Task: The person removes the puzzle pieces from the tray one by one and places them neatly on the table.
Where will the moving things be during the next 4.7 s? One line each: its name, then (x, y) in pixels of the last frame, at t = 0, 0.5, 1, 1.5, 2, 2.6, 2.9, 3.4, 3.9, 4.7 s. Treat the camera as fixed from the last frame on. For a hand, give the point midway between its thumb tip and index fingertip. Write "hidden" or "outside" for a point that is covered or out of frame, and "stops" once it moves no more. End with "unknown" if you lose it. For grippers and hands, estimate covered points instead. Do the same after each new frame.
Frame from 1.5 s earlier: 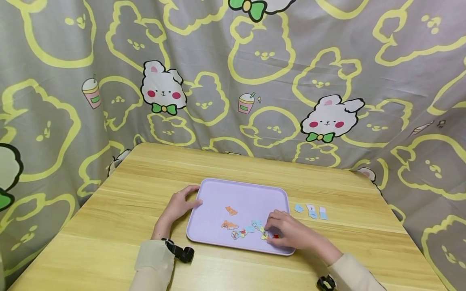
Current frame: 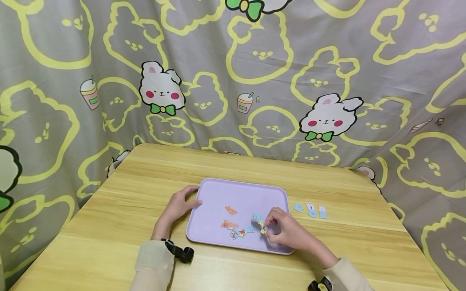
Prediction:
yellow and blue puzzle piece: (261, 225) (265, 223) (275, 220) (287, 217) (296, 214) (310, 212) (317, 212) (325, 213) (331, 213) (335, 213)
right hand: (268, 233) (271, 232) (281, 229) (293, 225) (301, 222) (317, 222) (323, 222) (330, 222) (337, 222) (341, 223)

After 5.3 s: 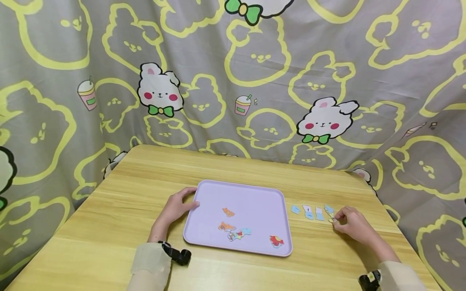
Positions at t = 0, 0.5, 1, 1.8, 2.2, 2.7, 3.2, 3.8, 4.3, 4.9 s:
red puzzle piece: (277, 241) (277, 241) (277, 241) (277, 241) (277, 241) (273, 239) (273, 237) (273, 232) (277, 230) (285, 227)
right hand: (337, 225) (336, 223) (316, 225) (291, 236) (282, 240) (273, 241) (273, 242) (274, 237) (279, 234) (287, 232)

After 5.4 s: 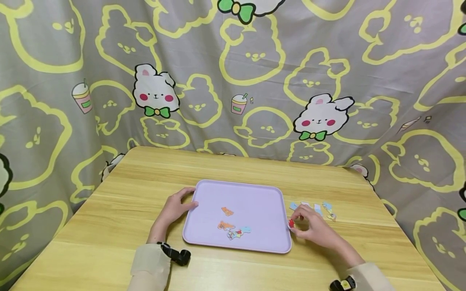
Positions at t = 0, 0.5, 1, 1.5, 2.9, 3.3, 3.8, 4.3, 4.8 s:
right hand: (293, 228) (300, 227) (300, 228) (299, 227) (284, 222) (267, 223) (251, 225) (242, 232) (234, 238)

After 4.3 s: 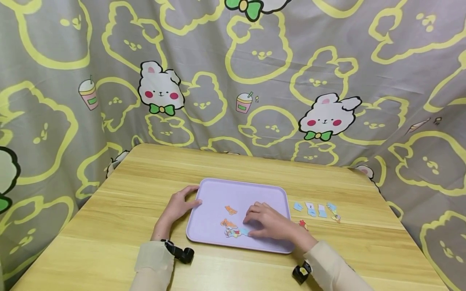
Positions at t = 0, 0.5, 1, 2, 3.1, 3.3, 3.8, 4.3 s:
blue, gray and red puzzle piece: (237, 232) (234, 233) (238, 234) (243, 219) (256, 215) (260, 215) (270, 217) (281, 218)
right hand: (246, 232) (238, 237) (241, 241) (248, 227) (262, 225) (265, 226) (276, 226) (286, 227)

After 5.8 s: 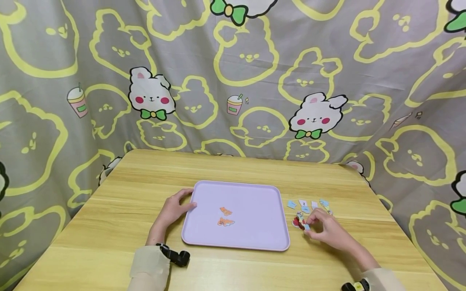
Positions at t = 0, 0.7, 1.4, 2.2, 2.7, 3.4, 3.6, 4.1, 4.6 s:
right hand: (308, 231) (313, 233) (314, 233) (313, 233) (304, 229) (279, 222) (270, 222) (246, 222) (234, 222)

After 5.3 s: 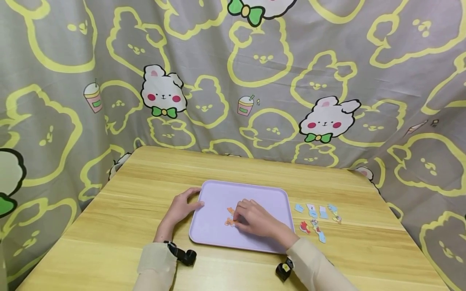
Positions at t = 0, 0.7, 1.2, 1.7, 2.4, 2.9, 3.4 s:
orange puzzle piece with white edge: (232, 222) (231, 221) (235, 222) (236, 219) (242, 217) (249, 216) (261, 216)
right hand: (234, 225) (228, 224) (233, 224) (236, 222) (242, 220) (250, 220) (262, 221)

